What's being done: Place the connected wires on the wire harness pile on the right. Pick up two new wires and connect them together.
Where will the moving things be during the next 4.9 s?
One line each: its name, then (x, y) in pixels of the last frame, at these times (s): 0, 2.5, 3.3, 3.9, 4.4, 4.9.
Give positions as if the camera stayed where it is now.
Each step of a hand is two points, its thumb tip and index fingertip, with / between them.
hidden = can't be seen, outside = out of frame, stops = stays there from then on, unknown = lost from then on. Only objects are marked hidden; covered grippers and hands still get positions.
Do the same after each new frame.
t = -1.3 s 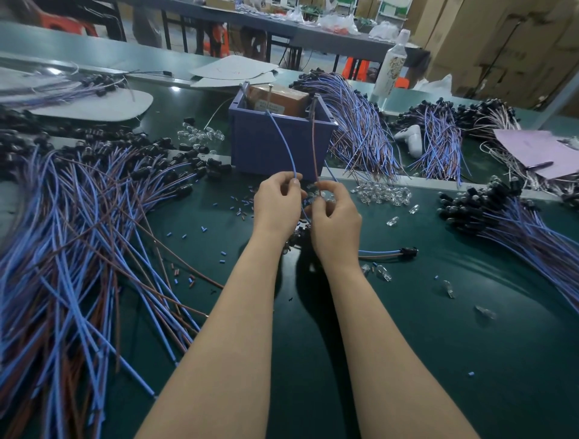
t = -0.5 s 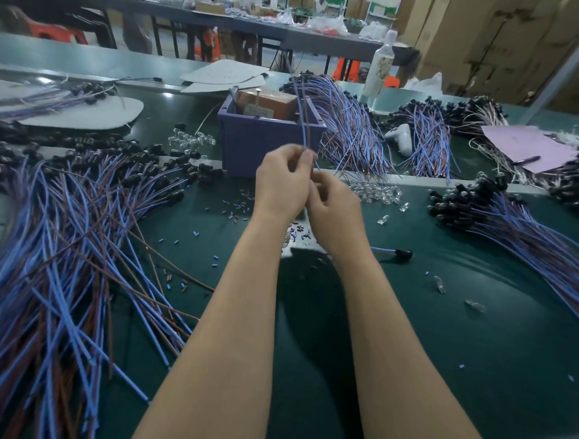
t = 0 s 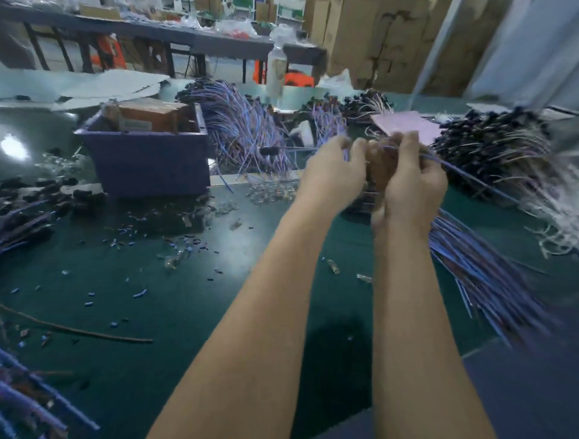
blue and brown wire pair with black socket: hidden (71, 230) (197, 197) (233, 186) (244, 191) (243, 193)
left hand: (358, 139)/(354, 149) (72, 151)/(74, 137) (187, 189)/(203, 192) (137, 186)/(161, 185) (149, 186)/(169, 180) (136, 188)/(155, 180)
right hand: (404, 133)/(388, 138) (111, 219)/(100, 217) (236, 181)/(230, 190) (244, 182)/(237, 187) (229, 186)/(221, 190) (222, 188)/(214, 192)

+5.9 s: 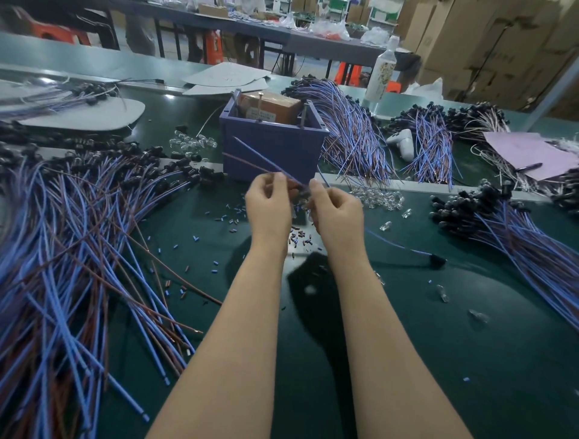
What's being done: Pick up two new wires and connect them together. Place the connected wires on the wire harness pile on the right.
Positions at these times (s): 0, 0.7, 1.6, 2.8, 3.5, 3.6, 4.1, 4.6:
blue and brown wire pair with black socket: (324, 197) (310, 206) (309, 215) (305, 208) (304, 209) (304, 208) (308, 204) (512, 139)
left hand: (278, 177)/(288, 180) (296, 182)/(303, 183) (282, 183)/(289, 181) (287, 185)/(292, 187) (288, 186)/(295, 188) (287, 185)/(294, 189) (296, 166)/(310, 175) (491, 97)/(471, 103)
right hand: (313, 182)/(308, 209) (305, 197)/(301, 198) (313, 198)/(312, 180) (308, 204)/(302, 194) (307, 204)/(300, 193) (307, 204)/(300, 194) (310, 195)/(301, 185) (495, 127)/(469, 148)

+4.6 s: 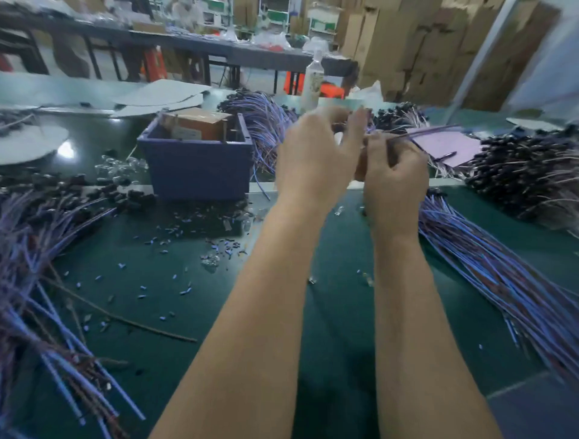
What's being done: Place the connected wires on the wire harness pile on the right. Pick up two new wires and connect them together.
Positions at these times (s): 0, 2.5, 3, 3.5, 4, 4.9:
blue and brown wire pair with black socket: hidden (99, 240) (229, 223) (277, 190) (295, 198) (316, 198)
left hand: (363, 106)/(355, 111) (112, 156)/(124, 152) (220, 177)/(250, 209) (271, 189)/(279, 197) (253, 211)/(260, 221) (248, 202)/(241, 222)
right hand: (376, 130)/(358, 151) (158, 212)/(150, 227) (242, 200)/(236, 205) (243, 214)/(230, 208) (268, 197)/(263, 208) (260, 201)/(253, 211)

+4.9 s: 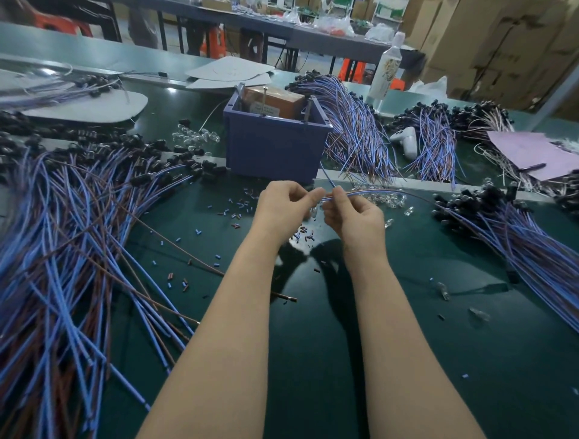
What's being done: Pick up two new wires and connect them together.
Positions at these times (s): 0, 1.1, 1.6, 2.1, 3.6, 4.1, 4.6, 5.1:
blue and brown wire pair with black socket: (400, 193) (427, 233) (397, 230) (327, 203) (304, 212) stops
left hand: (324, 187)/(314, 206) (287, 177)/(289, 169) (317, 175)/(325, 182) (284, 162)/(287, 161) (284, 174)/(297, 183) (281, 174)/(294, 183) (280, 175)/(294, 183) (283, 177)/(295, 188)
right hand: (335, 187)/(328, 197) (348, 182)/(337, 184) (328, 182)/(306, 196) (326, 195)/(318, 198) (313, 206)/(305, 193) stops

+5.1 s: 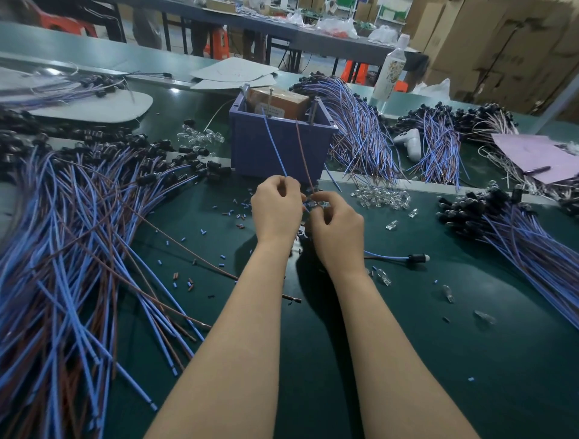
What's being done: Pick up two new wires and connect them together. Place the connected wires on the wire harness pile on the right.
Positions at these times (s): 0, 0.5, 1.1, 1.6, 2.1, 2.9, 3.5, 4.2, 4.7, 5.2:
blue and brown wire pair with black socket: (309, 214) (311, 214) (310, 214) (310, 213) (312, 212) (260, 205) (253, 229) (242, 232) (209, 228) (218, 234)
small clear bulb: (426, 258) (428, 259) (427, 258) (427, 259) (429, 260) (382, 222) (351, 197) (340, 198) (373, 198) hidden
left hand: (288, 177)/(300, 188) (289, 177)/(303, 186) (292, 177)/(304, 185) (293, 175)/(305, 184) (306, 172)/(316, 181) (340, 182)/(341, 178) (339, 203)/(343, 196) (336, 200)/(336, 202) (300, 164)/(302, 163) (280, 167)/(279, 164)
right hand: (318, 208)/(309, 196) (321, 205)/(318, 198) (319, 207)/(312, 197) (319, 207)/(311, 196) (316, 206)/(304, 195) (334, 211)/(327, 201) (353, 197)/(342, 194) (343, 195)/(337, 197) (374, 198)/(369, 202) (275, 231)/(283, 225)

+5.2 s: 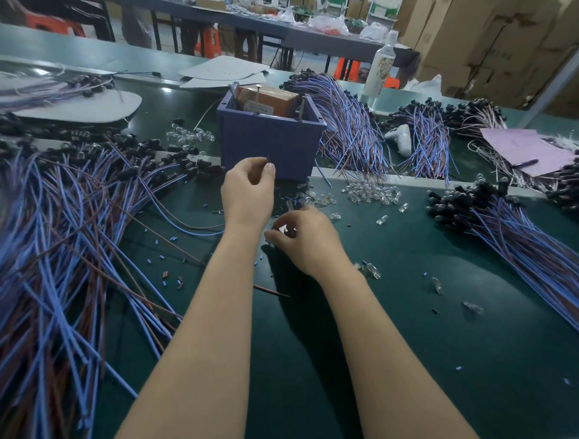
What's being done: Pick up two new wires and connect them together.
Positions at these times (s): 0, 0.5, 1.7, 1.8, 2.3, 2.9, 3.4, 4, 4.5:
blue and brown wire pair with black socket: (208, 233) (215, 231) (232, 211) (233, 212) (232, 220) (259, 200) (310, 165) (315, 196) (318, 217)
small clear bulb: (271, 238) (324, 220) (321, 200) (322, 199) (329, 197) hidden hidden (442, 248) (428, 250)
left hand: (269, 164)/(268, 161) (292, 190)/(295, 181) (305, 206)/(317, 198) (309, 206)/(318, 198) (315, 202)/(320, 198) (360, 181)/(347, 194) (263, 145)/(279, 151) (304, 172)/(314, 182) (275, 177)/(279, 166)
right hand: (265, 228)/(274, 222) (330, 213)/(329, 208) (325, 198)/(318, 195) (325, 197)/(319, 193) (326, 193)/(326, 190) (359, 189)/(364, 186) (447, 211)/(442, 209) (314, 192)/(305, 190) (336, 190)/(337, 180)

